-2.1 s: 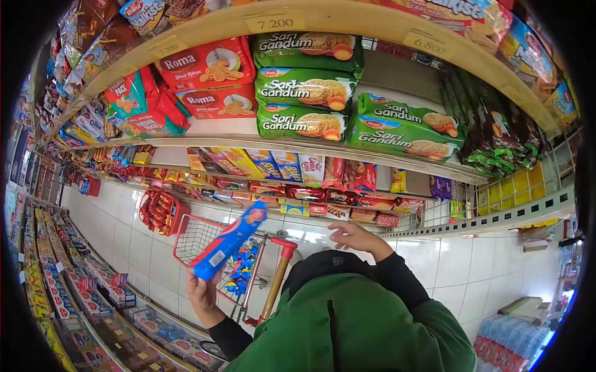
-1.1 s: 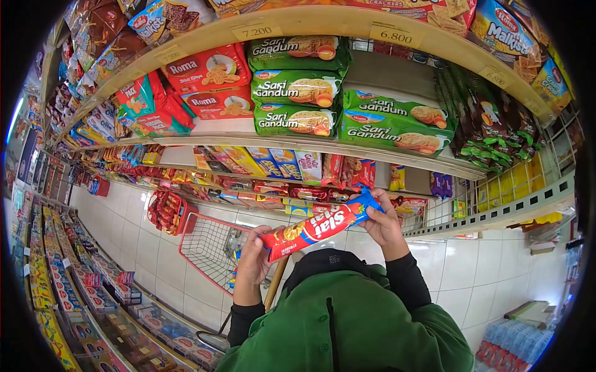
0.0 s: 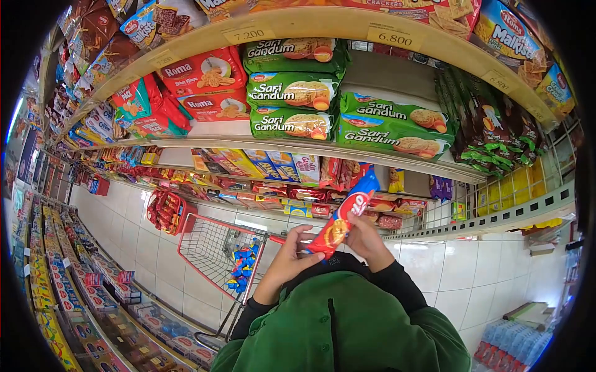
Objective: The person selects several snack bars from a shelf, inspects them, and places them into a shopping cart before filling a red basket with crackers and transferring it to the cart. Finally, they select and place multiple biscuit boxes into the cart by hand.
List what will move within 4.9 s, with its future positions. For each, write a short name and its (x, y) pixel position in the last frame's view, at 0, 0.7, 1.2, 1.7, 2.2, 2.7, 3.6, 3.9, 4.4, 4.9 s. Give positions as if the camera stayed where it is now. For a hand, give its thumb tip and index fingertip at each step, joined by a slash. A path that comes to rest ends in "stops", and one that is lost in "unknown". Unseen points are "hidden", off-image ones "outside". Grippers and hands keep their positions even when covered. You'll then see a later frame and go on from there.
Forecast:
red and blue Slai O'lai biscuit pack: (345, 214) (380, 182) (377, 177) (374, 177) (374, 177) (379, 178) stops
red and blue Slai O'lai biscuit pack: hidden hidden hidden hidden hidden hidden hidden hidden (236, 254) (216, 250)
left hand: (322, 255)/(312, 230) (277, 253)/(267, 231) (262, 251)/(253, 234) (241, 252)/(233, 235) (234, 254)/(227, 240) (198, 264)/(192, 261) (243, 251)/(241, 252) (243, 252)/(240, 254) (237, 252)/(234, 253) (205, 272)/(203, 272)
right hand: (352, 212)/(342, 209) (377, 168)/(385, 163) (376, 162)/(384, 157) (378, 159)/(385, 152) (377, 168)/(385, 160) (374, 192)/(376, 179) (402, 272)/(403, 268) (406, 277)/(407, 274) (399, 269)/(398, 264) (366, 237)/(368, 231)

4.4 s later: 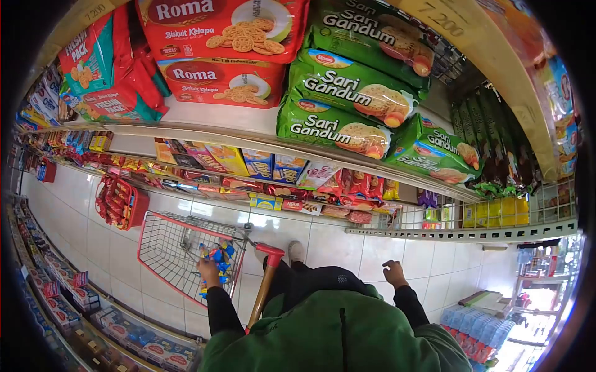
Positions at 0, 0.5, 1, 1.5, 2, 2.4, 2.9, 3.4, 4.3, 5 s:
red and blue Slai O'lai biscuit pack: (209, 260) (207, 279) (314, 290) (348, 258) (353, 249) (379, 228) (382, 187) (370, 180) (369, 180) (379, 180)
left hand: (209, 259)/(206, 260) (201, 310)/(197, 309) (274, 341)/(270, 334) (301, 292)/(297, 266) (332, 281)/(317, 262) (352, 288)/(339, 261) (289, 290)/(277, 271) (264, 291)/(252, 275) (182, 294)/(177, 283) (208, 282)/(208, 283)
right hand: (385, 271)/(384, 266) (361, 244)/(361, 237) (373, 247)/(347, 234) (398, 248)/(390, 214) (379, 242)/(367, 231) (384, 234)/(376, 225) (384, 168)/(389, 158) (374, 164)/(381, 157) (377, 170)/(382, 165) (370, 247)/(370, 242)

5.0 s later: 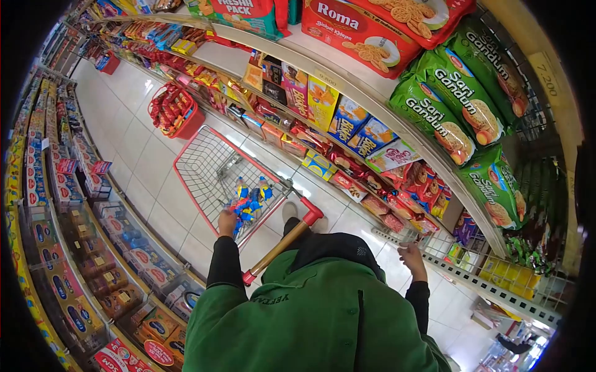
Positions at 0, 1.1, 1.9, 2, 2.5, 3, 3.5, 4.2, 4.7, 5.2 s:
red and blue Slai O'lai biscuit pack: hidden (246, 196) (247, 212) (254, 220) (337, 302) (422, 318) (421, 296) (445, 245) (440, 221) (424, 205)
left hand: (234, 213)/(233, 214) (248, 194)/(244, 198) (235, 218)/(231, 210) (239, 231)/(236, 225) (317, 339)/(318, 340) (386, 338)/(390, 318) (396, 316)/(396, 299) (359, 236)/(362, 222) (389, 224)/(389, 212) (423, 222)/(416, 211)
right hand: (399, 249)/(400, 245) (402, 274)/(404, 271) (387, 272)/(389, 270) (384, 257)/(385, 252) (364, 281)/(342, 273) (431, 321)/(425, 306) (418, 302)/(416, 290) (445, 250)/(449, 241) (449, 218)/(452, 207) (443, 200)/(445, 197)

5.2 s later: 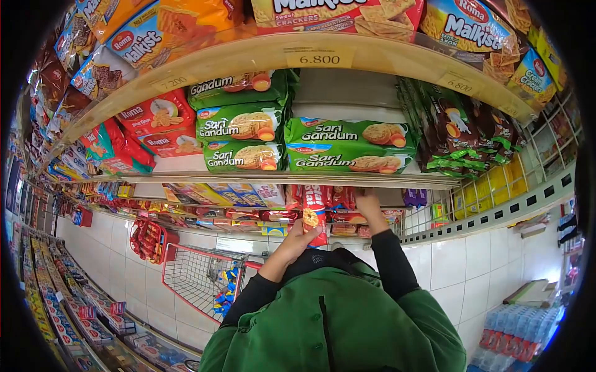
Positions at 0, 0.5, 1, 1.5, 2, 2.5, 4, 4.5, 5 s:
red and blue Slai O'lai biscuit pack: (314, 212) (305, 220) (341, 215) (349, 220) (349, 214) (364, 211) hidden hidden hidden
left hand: (319, 227)/(316, 221) (309, 241)/(307, 232) (339, 231)/(337, 217) (344, 231)/(348, 224) (350, 216)/(352, 215) (361, 201)/(364, 201) (331, 203)/(339, 201) (328, 208)/(337, 206) (327, 206)/(335, 205)

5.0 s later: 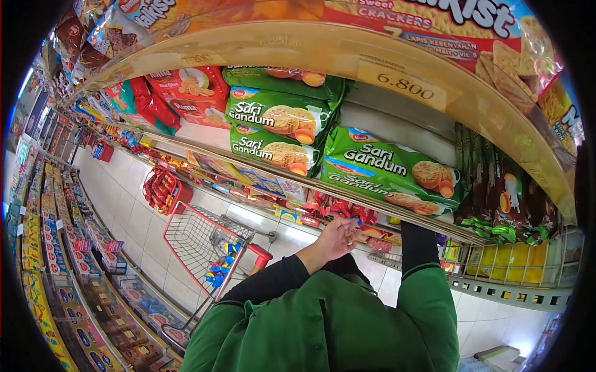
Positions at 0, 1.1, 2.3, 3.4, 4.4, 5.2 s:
red and blue Slai O'lai biscuit pack: hidden (382, 220) (387, 218) (377, 209) stops
left hand: (348, 220)/(356, 221) (343, 219)/(357, 220) (354, 222)/(366, 223) (250, 226)/(270, 216) (154, 268)/(158, 255) (165, 268)/(168, 259)
right hand: (407, 184)/(413, 183) (397, 196)/(404, 191) (403, 194)/(413, 187) (391, 197)/(401, 183) (403, 192)/(408, 186) (392, 221)/(400, 199)

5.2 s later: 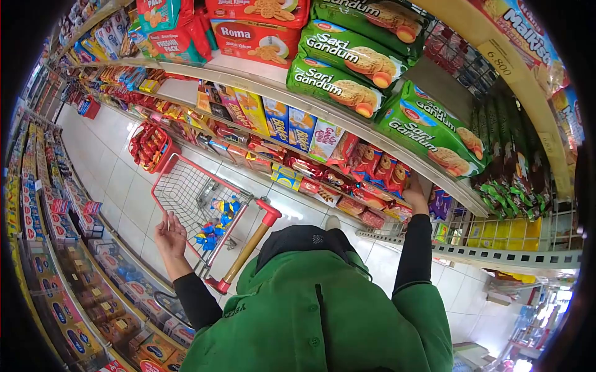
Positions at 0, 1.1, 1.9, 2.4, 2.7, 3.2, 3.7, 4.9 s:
yellow and blue biscuit pack: hidden hidden hidden hidden hidden hidden (224, 205) (248, 203)
left hand: (162, 222)/(166, 211) (167, 223)/(170, 213) (170, 223)/(174, 214) (182, 227)/(185, 223) (189, 221)/(191, 220) (223, 209)/(219, 210) (225, 205)/(222, 208) (220, 227)/(214, 225)
right hand: (405, 189)/(413, 171) (405, 165)/(413, 162) (398, 162)/(404, 161) (401, 193)/(405, 184) (411, 201)/(416, 194) (411, 266)/(412, 259) (405, 290)/(408, 286) (288, 183)/(271, 193)

